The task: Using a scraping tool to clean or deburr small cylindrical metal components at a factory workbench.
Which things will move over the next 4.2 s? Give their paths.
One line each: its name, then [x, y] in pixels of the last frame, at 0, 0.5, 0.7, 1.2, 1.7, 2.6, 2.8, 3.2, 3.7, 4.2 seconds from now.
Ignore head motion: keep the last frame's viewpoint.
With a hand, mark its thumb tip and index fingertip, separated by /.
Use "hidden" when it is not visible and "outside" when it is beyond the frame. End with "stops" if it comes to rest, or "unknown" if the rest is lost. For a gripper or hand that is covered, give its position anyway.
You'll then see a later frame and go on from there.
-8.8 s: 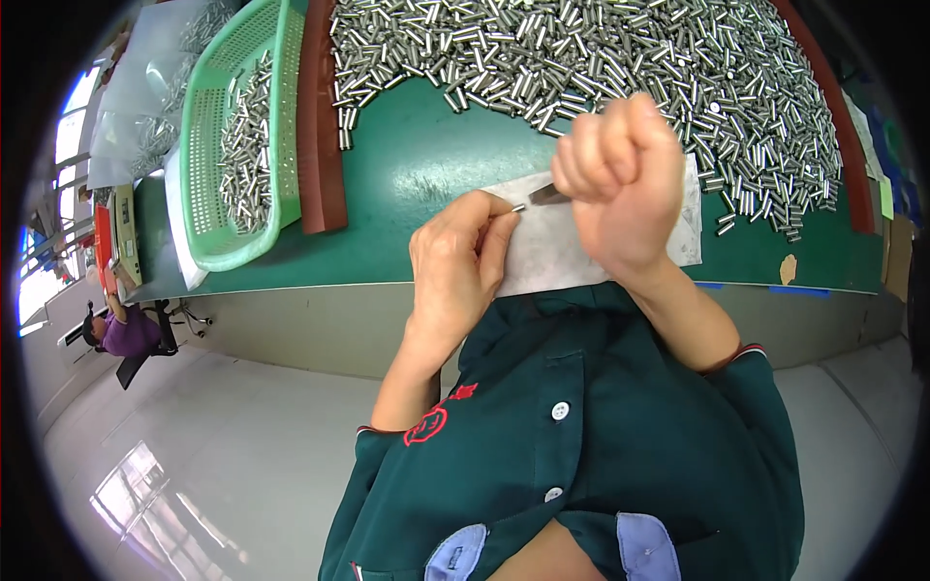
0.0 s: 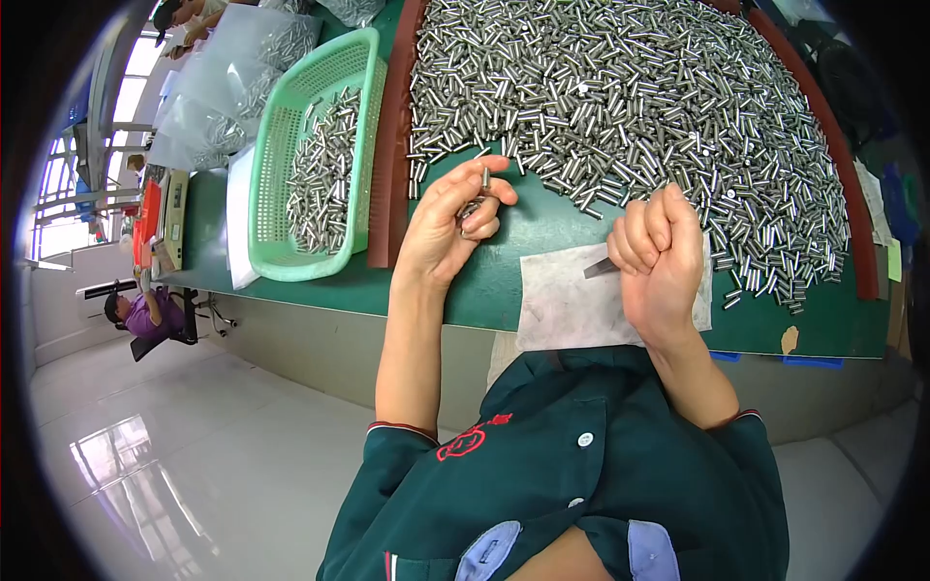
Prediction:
small metal pin: hidden hidden hidden hidden [498, 152] hidden hidden hidden [478, 152] [472, 146]
left hand: [473, 176]/[499, 166] [291, 145]/[279, 126] [430, 144]/[424, 140] [483, 161]/[481, 165] [497, 167]/[485, 161] [488, 164]/[485, 152] [482, 157]/[478, 145] [474, 152]/[471, 139] [469, 146]/[465, 131] [457, 143]/[456, 127]

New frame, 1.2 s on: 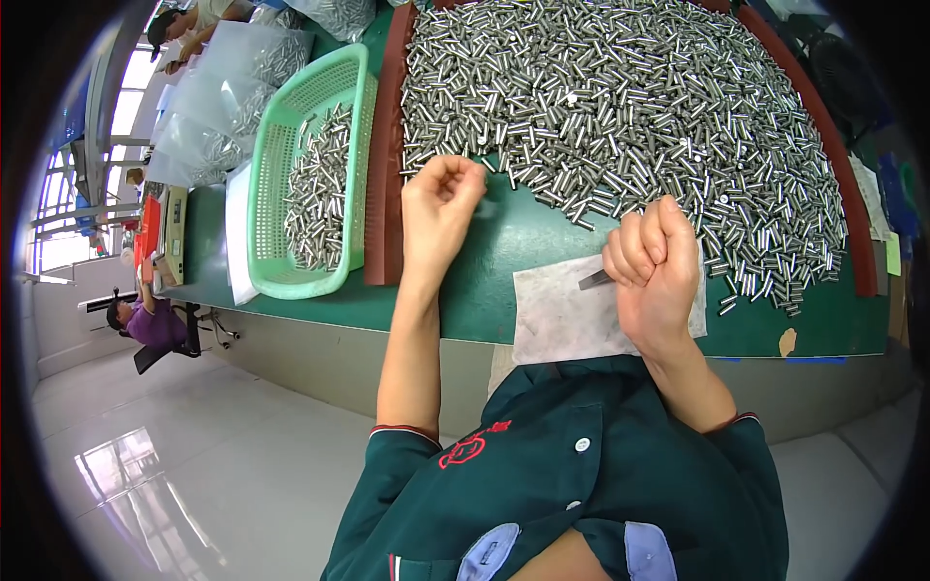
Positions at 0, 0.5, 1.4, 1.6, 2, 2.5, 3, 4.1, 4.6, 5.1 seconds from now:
flat metal scraping tool: [596, 279] hidden hidden hidden hidden hidden hidden [708, 528] [765, 464] [799, 461]
small metal pin: hidden [488, 166] hidden hidden hidden [469, 167] [464, 160] stops
left hand: [475, 175]/[472, 179] [488, 182]/[476, 176] [479, 178]/[476, 166] [473, 171]/[469, 159] [465, 167]/[462, 153] [460, 161]/[455, 146] [448, 157]/[447, 142] [451, 156]/[448, 140] [463, 167]/[459, 153] [459, 168]/[455, 154]

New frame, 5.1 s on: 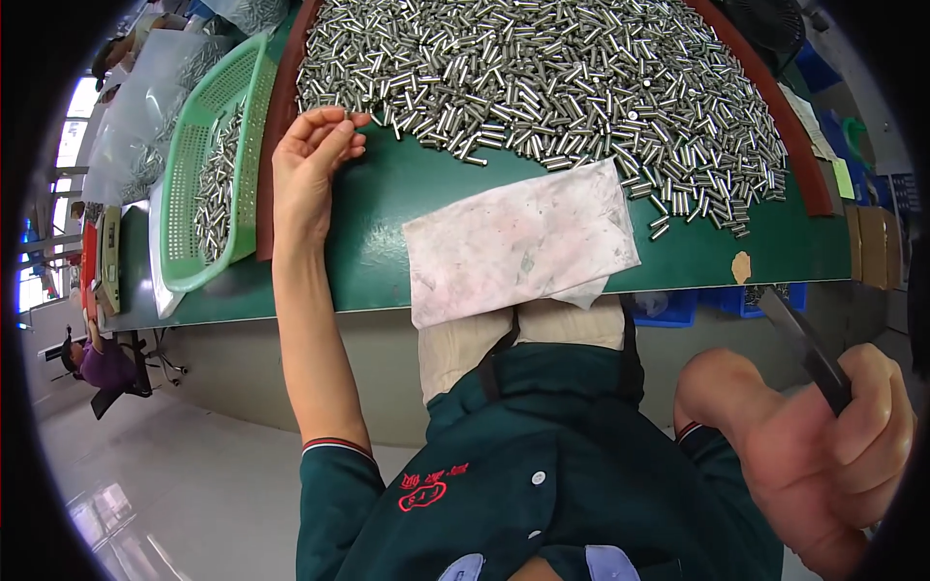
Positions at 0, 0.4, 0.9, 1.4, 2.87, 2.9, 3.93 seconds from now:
flat metal scraping tool: [814, 356] [803, 377] [594, 241] [571, 219] [589, 232] stops
left hand: [345, 126]/[343, 115] [348, 120]/[354, 105] [358, 131]/[358, 128] [388, 139]/[387, 130] outside outside outside

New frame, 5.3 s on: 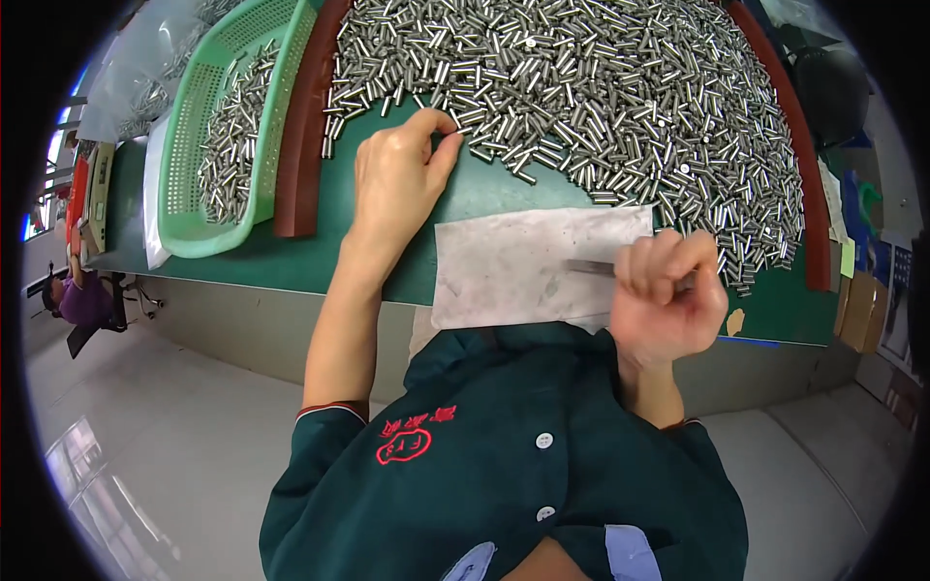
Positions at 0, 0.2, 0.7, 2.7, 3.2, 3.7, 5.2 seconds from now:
flat metal scraping tool: [596, 267] [585, 242] [602, 239] stops
small metal pin: [462, 131] [485, 193] [507, 223] hidden hidden hidden hidden
left hand: [452, 143]/[442, 137] [464, 202]/[453, 197] [492, 233]/[484, 226] [441, 154]/[473, 136] [424, 157]/[450, 132] [469, 163]/[476, 151] [460, 152]/[473, 159]
right hand: [702, 265]/[675, 277] [646, 271]/[625, 292] [660, 284]/[629, 296] [700, 213]/[674, 251] unknown

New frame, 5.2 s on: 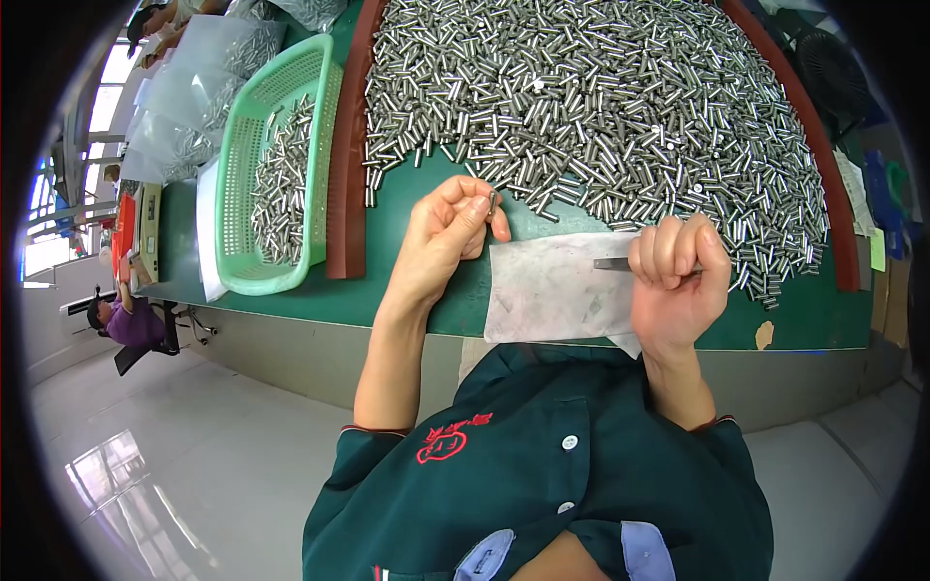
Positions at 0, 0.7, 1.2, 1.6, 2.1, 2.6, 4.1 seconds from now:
flat metal scraping tool: [615, 263] [576, 267] [550, 261] [545, 261] [539, 260] [555, 269] [571, 266]
small metal pin: [493, 203] [530, 262] [533, 264] [533, 264] [532, 264] [532, 260] hidden
left hand: [482, 196]/[494, 200] [518, 271]/[511, 267] [518, 272]/[513, 271] [518, 272]/[513, 271] [521, 272]/[513, 272] [521, 269]/[515, 271] [463, 183]/[456, 177]
right hand: [702, 227]/[684, 271] [672, 213]/[646, 270] [629, 191]/[606, 253] unknown

